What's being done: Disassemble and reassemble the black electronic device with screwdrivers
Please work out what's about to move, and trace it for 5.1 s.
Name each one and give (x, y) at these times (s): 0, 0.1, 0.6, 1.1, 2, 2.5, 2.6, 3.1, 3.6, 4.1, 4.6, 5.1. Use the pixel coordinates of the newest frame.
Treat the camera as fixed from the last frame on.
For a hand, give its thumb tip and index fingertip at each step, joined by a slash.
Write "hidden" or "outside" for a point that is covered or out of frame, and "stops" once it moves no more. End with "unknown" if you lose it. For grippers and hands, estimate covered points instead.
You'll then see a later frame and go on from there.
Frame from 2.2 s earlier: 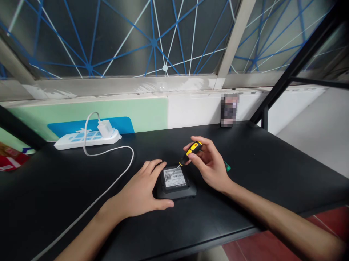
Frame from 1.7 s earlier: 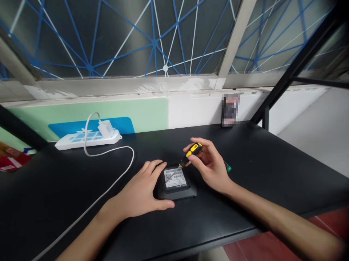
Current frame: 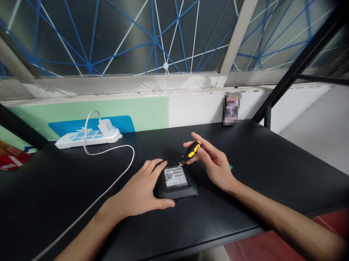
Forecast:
yellow and black screwdriver: (186, 156) (187, 157) (187, 158) (188, 157) (189, 158) (186, 157) (187, 156) (199, 149) (203, 142) stops
right hand: (198, 148)/(191, 134) (196, 150)/(190, 138) (195, 149)/(191, 137) (197, 152)/(195, 135) (196, 154)/(191, 141) (194, 153)/(192, 135) (194, 151)/(193, 135) (203, 139)/(203, 130) (209, 135)/(212, 125) (208, 137)/(213, 125) (208, 136)/(212, 128) (206, 137)/(210, 127)

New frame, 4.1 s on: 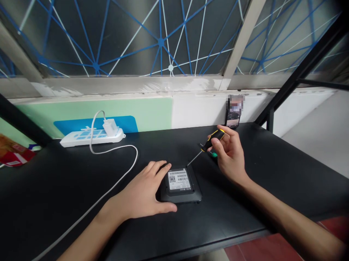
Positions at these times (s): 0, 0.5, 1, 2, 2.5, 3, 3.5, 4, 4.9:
yellow and black screwdriver: (208, 144) (208, 146) (208, 147) (207, 144) (207, 145) (207, 145) (206, 145) (206, 151) (204, 156)
right hand: (213, 139)/(217, 127) (213, 138)/(217, 130) (210, 139)/(214, 129) (214, 139)/(215, 127) (213, 140)/(215, 127) (214, 139)/(216, 126) (211, 141)/(215, 125) (207, 143)/(214, 126) (203, 150)/(206, 134)

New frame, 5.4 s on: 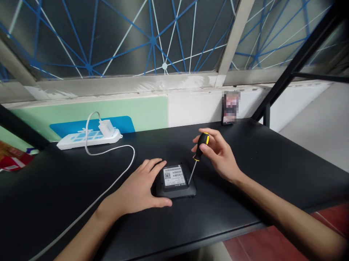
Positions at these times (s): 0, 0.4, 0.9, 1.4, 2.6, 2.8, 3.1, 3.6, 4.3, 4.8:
yellow and black screwdriver: (198, 153) (199, 152) (198, 153) (200, 154) (201, 154) (199, 153) (199, 154) (198, 152) (176, 156) (179, 157)
right hand: (200, 145)/(200, 132) (203, 143)/(199, 130) (200, 143)/(199, 131) (200, 143)/(200, 133) (202, 141)/(199, 132) (204, 139)/(199, 130) (201, 142)/(199, 132) (200, 144)/(200, 128) (178, 151)/(181, 132) (184, 150)/(184, 135)

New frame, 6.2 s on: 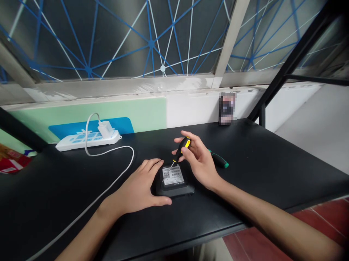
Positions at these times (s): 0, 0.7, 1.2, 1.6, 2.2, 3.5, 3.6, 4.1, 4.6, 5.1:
yellow and black screwdriver: (178, 154) (178, 155) (178, 154) (189, 148) (192, 155) (195, 157) stops
green and black screwdriver: (211, 153) (211, 153) (211, 153) (211, 153) (211, 153) (201, 124) (197, 130) (209, 153) (207, 155) (207, 157)
right hand: (181, 149)/(181, 133) (180, 151)/(181, 134) (181, 149)/(182, 132) (187, 139)/(192, 125) (187, 151)/(184, 141) (209, 127)/(206, 127) (208, 129)/(205, 131) (211, 131)/(206, 132) (208, 133)/(204, 133) (209, 134)/(203, 132)

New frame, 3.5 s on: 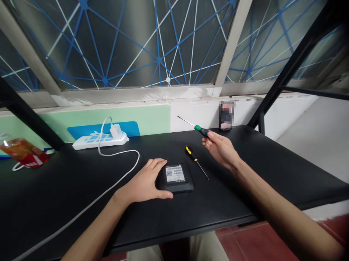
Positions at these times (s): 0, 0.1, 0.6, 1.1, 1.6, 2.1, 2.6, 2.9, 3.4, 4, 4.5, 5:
green and black screwdriver: (199, 128) (196, 133) (205, 152) (203, 154) (204, 156) (205, 157) (205, 157) (206, 158) (206, 158) (212, 166) (215, 173) (220, 178)
right hand: (208, 132)/(205, 132) (207, 133)/(204, 135) (209, 135)/(205, 136) (207, 137)/(204, 137) (208, 137)/(203, 136) (209, 139)/(203, 136) (209, 139)/(204, 135) (210, 140)/(205, 135) (211, 141)/(206, 135) (220, 157)/(218, 147) (223, 169)/(224, 157) (236, 180)/(236, 172)

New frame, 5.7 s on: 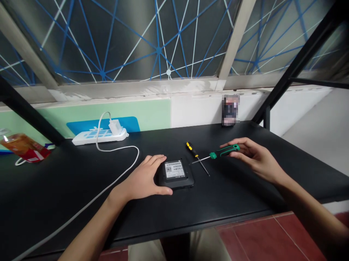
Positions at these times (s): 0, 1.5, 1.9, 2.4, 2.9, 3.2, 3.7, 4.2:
green and black screwdriver: (215, 154) (210, 152) (211, 154) (206, 152) (216, 160) (216, 160) (212, 156) (207, 155)
right hand: (231, 153)/(229, 145) (224, 150)/(222, 142) (226, 152)/(223, 144) (216, 148)/(215, 139) (232, 162)/(232, 155) (232, 161)/(231, 153) (227, 154)/(227, 147) (219, 150)/(219, 142)

